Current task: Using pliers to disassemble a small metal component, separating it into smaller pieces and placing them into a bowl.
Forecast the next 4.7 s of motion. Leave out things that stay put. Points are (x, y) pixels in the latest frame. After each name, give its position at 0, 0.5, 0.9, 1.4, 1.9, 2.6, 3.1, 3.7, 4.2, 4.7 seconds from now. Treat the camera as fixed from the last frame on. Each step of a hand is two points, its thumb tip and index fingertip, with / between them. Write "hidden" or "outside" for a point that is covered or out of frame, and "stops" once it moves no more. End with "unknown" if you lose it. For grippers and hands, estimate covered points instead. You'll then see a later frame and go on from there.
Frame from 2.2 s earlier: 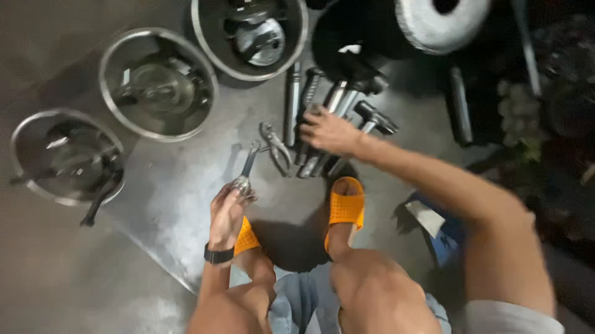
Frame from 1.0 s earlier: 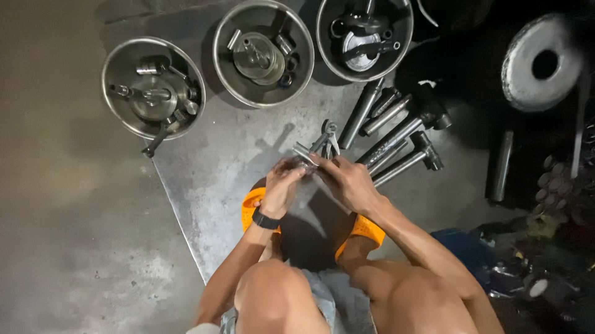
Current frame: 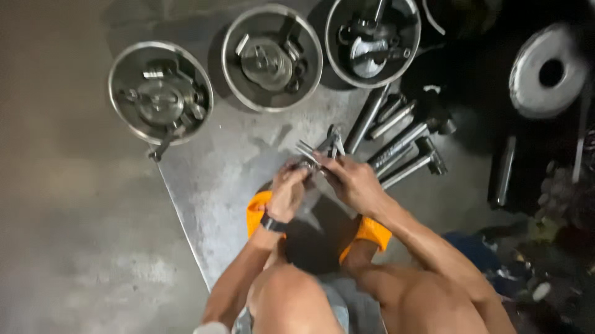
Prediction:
steel connecting rod: (323, 148) (313, 138) (325, 146) (326, 143) (329, 145) (318, 136) (321, 146) (319, 141) (325, 143) (323, 143)
tapered steel punch: (317, 160) (328, 161) (320, 163) (316, 160) (317, 160) (328, 168) (313, 164) (314, 160) stops
left hand: (312, 164)/(302, 159) (311, 171)/(304, 159) (318, 181)/(309, 170) (321, 175)/(310, 166) (321, 183)/(312, 170) (308, 171)/(299, 163) (309, 167)/(303, 164) (309, 165)/(304, 154) (315, 173)/(306, 162) (311, 171)/(307, 169)
right hand: (326, 175)/(319, 164) (332, 180)/(327, 164) (328, 179)/(320, 167) (324, 178)/(321, 173) (326, 178)/(321, 171) (334, 189)/(330, 172) (328, 184)/(322, 177) (326, 183)/(323, 171) (330, 178)/(319, 167) (326, 176)/(321, 166)

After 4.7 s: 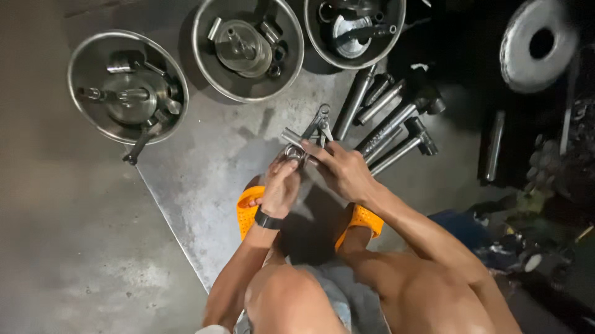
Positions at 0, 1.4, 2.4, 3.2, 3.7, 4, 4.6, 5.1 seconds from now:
steel connecting rod: (311, 129) (309, 122) (324, 167) (557, 35) stops
tapered steel punch: (303, 146) (305, 132) (323, 93) stops
shiny empty steel bowl: hidden hidden hidden outside outside outside (293, 169) (265, 143)
worn needle bearing cage: (295, 153) (295, 145) (298, 188) hidden hidden hidden (201, 220) (254, 173)
short steel crank pin: hidden hidden hidden hidden hidden hidden (204, 216) (255, 171)
left hand: (300, 160)/(295, 158) (295, 158)/(290, 151) (298, 188)/(306, 173) unknown
right hand: (316, 164)/(310, 155) (320, 152)/(312, 137) (316, 175)/(317, 130) outside outside outside (310, 219)/(311, 216) (316, 174)/(317, 170)

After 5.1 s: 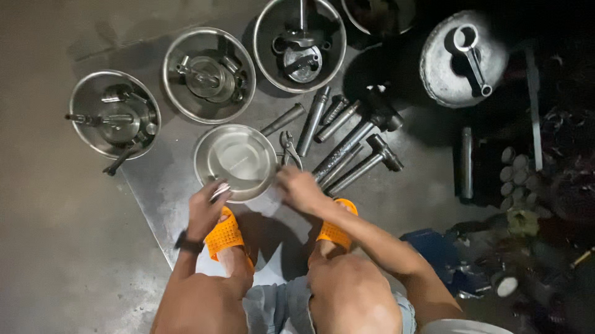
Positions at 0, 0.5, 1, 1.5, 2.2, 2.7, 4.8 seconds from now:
metal pliers: (289, 151) (285, 149) (280, 148) (381, 144) (311, 139) (241, 140) (299, 162)
worn needle bearing cage: (219, 190) (220, 186) (220, 182) (221, 177) (229, 164) (213, 151) hidden
short steel crank pin: (222, 188) (231, 186) (239, 185) (247, 183) stops
left hand: (231, 197)/(226, 183) (240, 180)/(249, 176) (248, 194)/(249, 188) (221, 186)/(227, 177) (223, 172)/(228, 169) (215, 162)/(210, 148) (228, 186)/(229, 163)
right hand: (277, 192)/(278, 188) (283, 151)/(285, 137) (292, 159)/(294, 161) (389, 126)/(382, 110) (303, 143)/(302, 161) (245, 153)/(256, 154) outside

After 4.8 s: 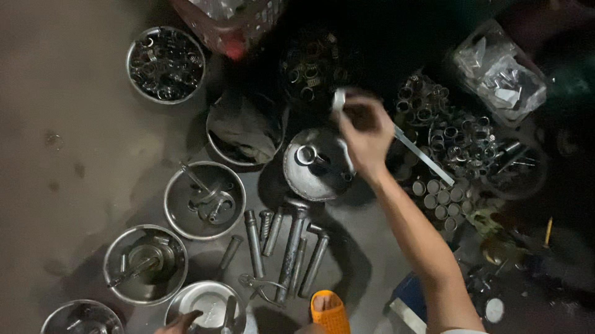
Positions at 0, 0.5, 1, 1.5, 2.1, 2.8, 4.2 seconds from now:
steel connecting rod: (325, 164) (325, 164) (325, 164) (325, 164) (325, 164) (325, 164) (271, 305)
shiny needle bearing cage: (338, 100) (317, 179) (267, 279) (233, 329) outside (232, 308) (283, 301)
short steel crank pin: (227, 328) (227, 328) (221, 328) (215, 328) (215, 320) (244, 297) (300, 282)
left hand: outside/(202, 315) outside/(213, 310) outside/(207, 319) outside/(193, 320) outside (233, 320)/(227, 297) (263, 322)/(271, 278)
right hand: (338, 118)/(348, 107) (320, 196)/(336, 171) (268, 291)/(268, 275) outside/(233, 324) outside/(199, 332) (243, 321)/(239, 307) (293, 312)/(292, 295)

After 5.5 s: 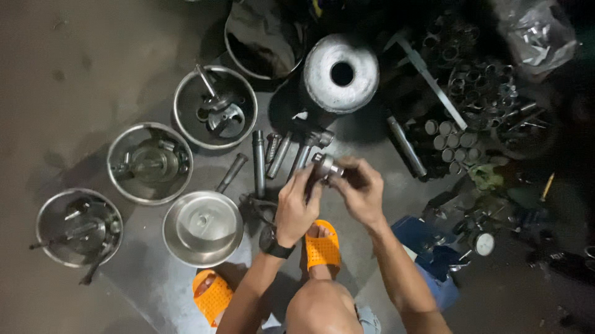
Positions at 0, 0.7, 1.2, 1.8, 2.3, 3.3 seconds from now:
steel connecting rod: (315, 176) (333, 193) (328, 209) (338, 192) (331, 197) (309, 177)
shiny needle bearing cage: (328, 168) hidden hidden hidden (338, 184) hidden
short steel crank pin: (337, 172) hidden hidden (352, 188) (342, 175) hidden
left hand: (318, 187)/(317, 168) (338, 209)/(331, 209) (340, 215)/(333, 222) (334, 203)/(338, 200) (335, 195)/(338, 209) (305, 178)/(316, 183)
right hand: (331, 180)/(334, 170) (361, 179)/(353, 190) (341, 192)/(341, 195) (364, 173)/(356, 188) (358, 186)/(340, 168) (319, 180)/(315, 170)

